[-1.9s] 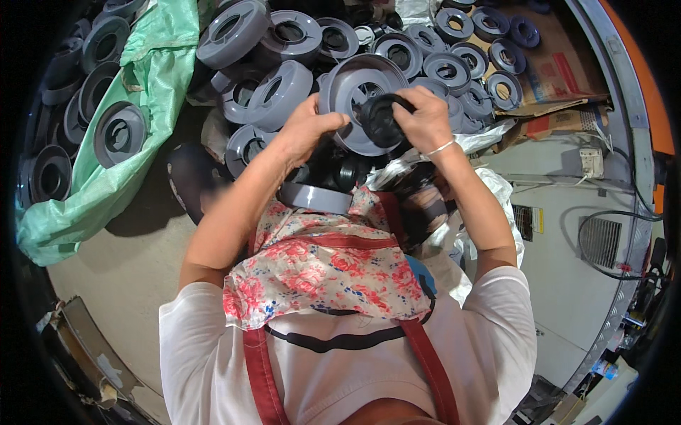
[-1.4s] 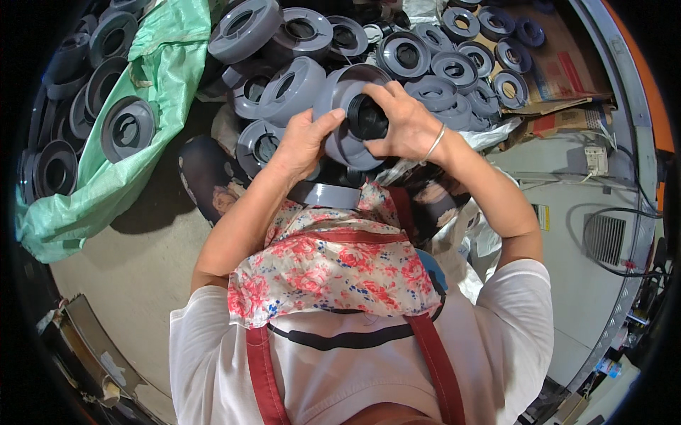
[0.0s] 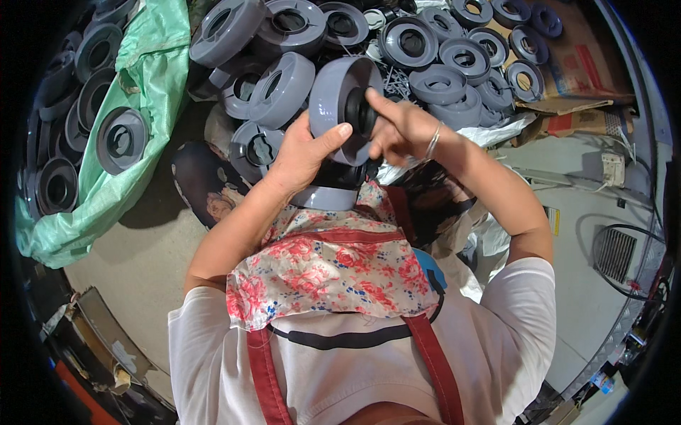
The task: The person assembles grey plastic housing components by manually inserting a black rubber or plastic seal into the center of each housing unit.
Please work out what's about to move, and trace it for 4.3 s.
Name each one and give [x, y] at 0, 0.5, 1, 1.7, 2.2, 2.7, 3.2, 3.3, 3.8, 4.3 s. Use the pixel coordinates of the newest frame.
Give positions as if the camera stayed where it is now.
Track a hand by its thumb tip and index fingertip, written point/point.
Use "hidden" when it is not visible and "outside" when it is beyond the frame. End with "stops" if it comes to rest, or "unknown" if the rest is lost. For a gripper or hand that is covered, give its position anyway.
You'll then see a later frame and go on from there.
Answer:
grey plastic housing: [345, 110] [284, 49] [295, 67] stops
black round seal: [360, 110] [276, 46] [301, 61] stops
grey plastic housing: [437, 83] [434, 84] [364, 87] [362, 115] [367, 140] [346, 166] [335, 162] [335, 162] hidden hidden
black round seal: hidden hidden hidden [391, 105] [379, 142] [346, 165] hidden hidden hidden hidden
grey plastic housing: [458, 105] [458, 105] [458, 105] [458, 105] [458, 105] [451, 100] [393, 99] [372, 107] [370, 113] [373, 138]
black round seal: hidden hidden hidden hidden hidden hidden hidden hidden [409, 95] [384, 142]
left hand: [344, 126]/[344, 111] [312, 80]/[271, 27] [355, 81]/[366, 88] [343, 111]/[357, 108] [345, 124]/[360, 131] [357, 202]/[364, 151] [363, 97]/[374, 93] [355, 102]/[362, 100] [363, 109]/[373, 106] [349, 123]/[366, 128]
right hand: [368, 104]/[370, 142] [421, 89]/[428, 68] [385, 131]/[387, 119] [397, 84]/[405, 78] [400, 161]/[363, 124] [431, 110]/[440, 84] [425, 64]/[413, 78] [415, 109]/[422, 105] [424, 81]/[426, 76] [406, 154]/[371, 123]

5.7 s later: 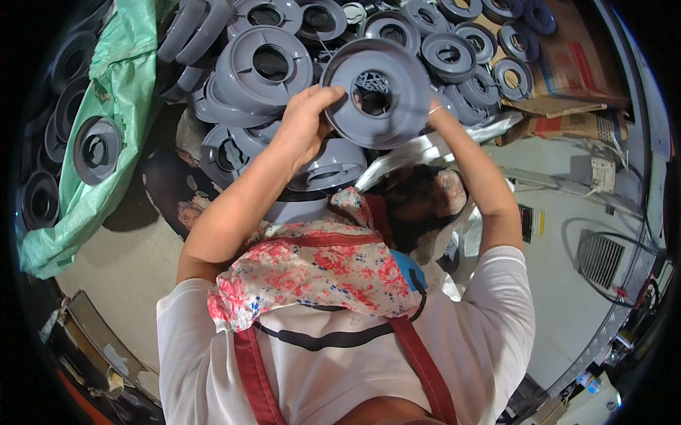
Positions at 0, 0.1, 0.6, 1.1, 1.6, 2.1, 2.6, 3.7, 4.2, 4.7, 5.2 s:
grey plastic housing: [265, 68] [265, 68] [265, 68] [265, 68] [265, 68] [265, 68] [265, 68] [265, 68] [265, 68] [265, 68] [306, 62]
grey plastic housing: [375, 93] [347, 95] [346, 100] [341, 116] [338, 124] [317, 168] stops
black round seal: hidden hidden [368, 97] [362, 115] [356, 119] [327, 178] [319, 170] hidden hidden hidden hidden
grey plastic housing: hidden [430, 111] hidden hidden hidden [428, 111] [391, 76] [348, 109] [328, 100] [362, 86] [343, 48]
black round seal: hidden hidden hidden hidden hidden hidden hidden [361, 122] [340, 105] [334, 90] hidden
left hand: [339, 90]/[348, 89] [326, 93]/[334, 86] [330, 99]/[344, 91] [331, 131]/[338, 116] [333, 147]/[341, 121] [339, 216]/[339, 165] [360, 66]/[358, 64] [320, 111]/[337, 108] [337, 142]/[330, 94] [321, 188]/[290, 106] [240, 83]/[266, 94]
right hand: [396, 102]/[395, 90] [395, 123]/[394, 123] [374, 84]/[379, 78] [360, 142]/[369, 79] [359, 116]/[372, 130] [417, 114]/[434, 96] [446, 38]/[409, 50] [378, 144]/[348, 93] [338, 124]/[353, 79] [367, 78]/[356, 70] [331, 51]/[327, 58]

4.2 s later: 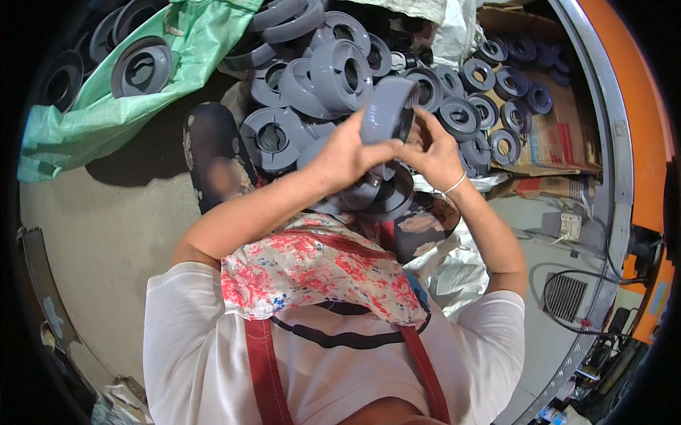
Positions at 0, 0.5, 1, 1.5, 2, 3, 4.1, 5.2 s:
grey plastic housing: [342, 76] [342, 76] [360, 86] [366, 71] hidden hidden hidden hidden
grey plastic housing: [389, 119] [413, 117] [386, 85] [425, 104] hidden hidden hidden hidden
large green woven sack: [138, 80] [138, 80] [138, 80] [138, 80] [138, 80] [138, 80] [138, 80] [106, 26]
bunch of grey housings: [279, 23] [279, 23] [279, 23] [279, 23] [279, 23] [287, 27] [297, 10] hidden
left hand: [405, 148]/[397, 114] [365, 186]/[369, 111] [305, 80]/[315, 100] [331, 76]/[310, 68] unknown
right hand: [399, 137]/[410, 110] [428, 111]/[415, 104] [380, 84]/[371, 90] [419, 104]/[407, 99] unknown

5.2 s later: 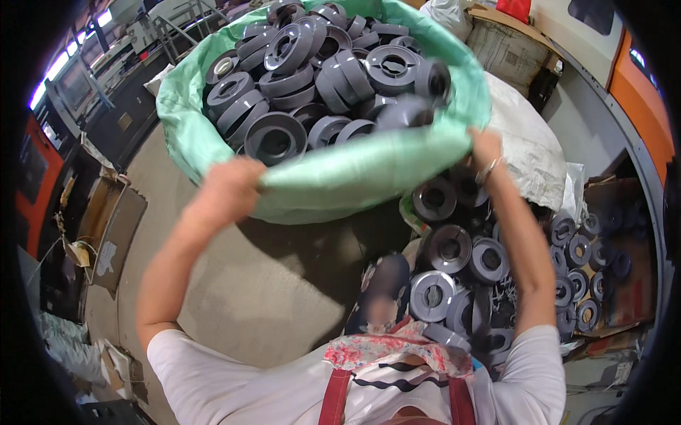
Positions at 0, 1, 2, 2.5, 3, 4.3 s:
large green woven sack: [319, 122] [281, 131] stops
grey plastic housing: [434, 199] [434, 199] [447, 193] hidden hidden hidden
pair of grey housings: hidden [515, 233] [515, 237] [517, 228] [517, 257] hidden
grey plastic housing: [449, 249] [449, 249] [449, 249] [453, 246] [477, 223] hidden
grey plastic housing: [488, 259] [488, 259] [488, 259] [488, 259] [487, 241] hidden
left hand: [253, 184]/[259, 178] [395, 270]/[401, 251] [419, 200]/[417, 203] [435, 232]/[432, 227] [458, 222]/[456, 231] [433, 211]/[429, 190]
right hand: [467, 126]/[465, 132] [500, 145]/[503, 157] [516, 247]/[504, 248] [519, 238]/[510, 242] [517, 269]/[503, 262] [521, 173]/[524, 166]

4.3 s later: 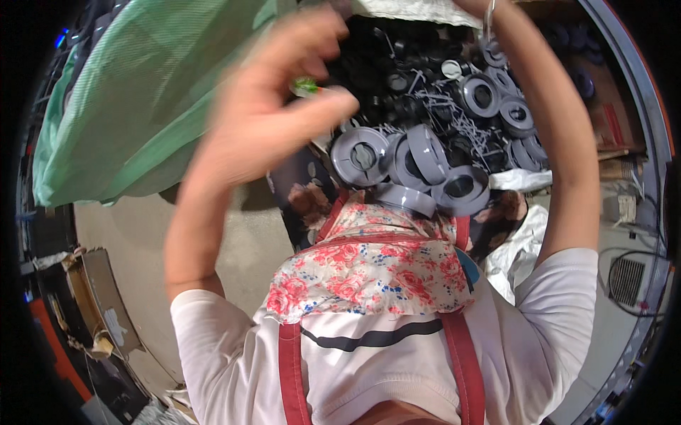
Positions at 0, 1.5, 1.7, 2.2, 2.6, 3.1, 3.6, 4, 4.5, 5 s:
grey plastic housing: [428, 154] [466, 136] [455, 144] [500, 151] [598, 208] hidden hidden hidden hidden hidden
grey plastic housing: [361, 156] [416, 147] [411, 164] [453, 151] [575, 167] hidden hidden hidden hidden hidden
grey plastic housing: [480, 96] [480, 96] [480, 96] [480, 96] [480, 96] [480, 96] [480, 96] [480, 96] [444, 76] [406, 57]
grey plastic housing: [516, 116] [516, 116] [516, 116] [516, 116] [516, 116] [516, 116] [516, 116] [516, 116] [487, 104] hidden
left hand: [271, 64]/[274, 47] [398, 151]/[402, 160] [403, 171]/[406, 184] [439, 153]/[440, 168] [541, 163]/[526, 92] unknown
right hand: outside [469, 144]/[455, 145] [460, 154]/[448, 157] [492, 164]/[481, 157] [571, 179]/[561, 155] unknown

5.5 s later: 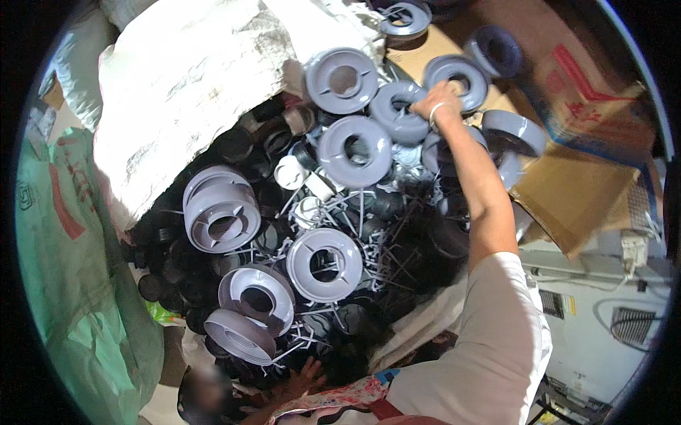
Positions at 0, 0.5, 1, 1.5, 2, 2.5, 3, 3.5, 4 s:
grey plastic housing: [402, 110] [364, 202] [380, 203] hidden hidden hidden hidden hidden hidden
grey plastic housing: [455, 83] [466, 64] [416, 82] [327, 202] [322, 204] hidden hidden hidden hidden
grey plastic housing: [342, 81] [342, 81] [350, 91] [287, 199] [287, 199] hidden hidden hidden hidden
grey plastic housing: hidden hidden hidden [472, 175] [447, 176] [378, 235] [397, 175] [397, 175] hidden
grey plastic housing: [240, 336] [240, 336] [240, 336] [240, 336] [240, 336] [240, 336] [203, 342] [235, 346] [218, 365]
black round seal: hidden hidden hidden hidden hidden hidden hidden [306, 235] [224, 363]
left hand: [314, 381]/[323, 374] [322, 377]/[320, 368] [321, 386]/[323, 376] [327, 379]/[328, 365] [334, 377]/[333, 357] [325, 386]/[322, 366] [184, 372]/[196, 361] [224, 362]/[230, 352] [185, 368]/[198, 357]
right hand: [416, 111]/[444, 84] [365, 152]/[377, 136] [395, 101]/[412, 85] [361, 214]/[360, 185] [403, 177]/[436, 173] [344, 293]/[363, 257] [277, 343]/[281, 313] [330, 209]/[346, 195] [240, 347]/[231, 321]

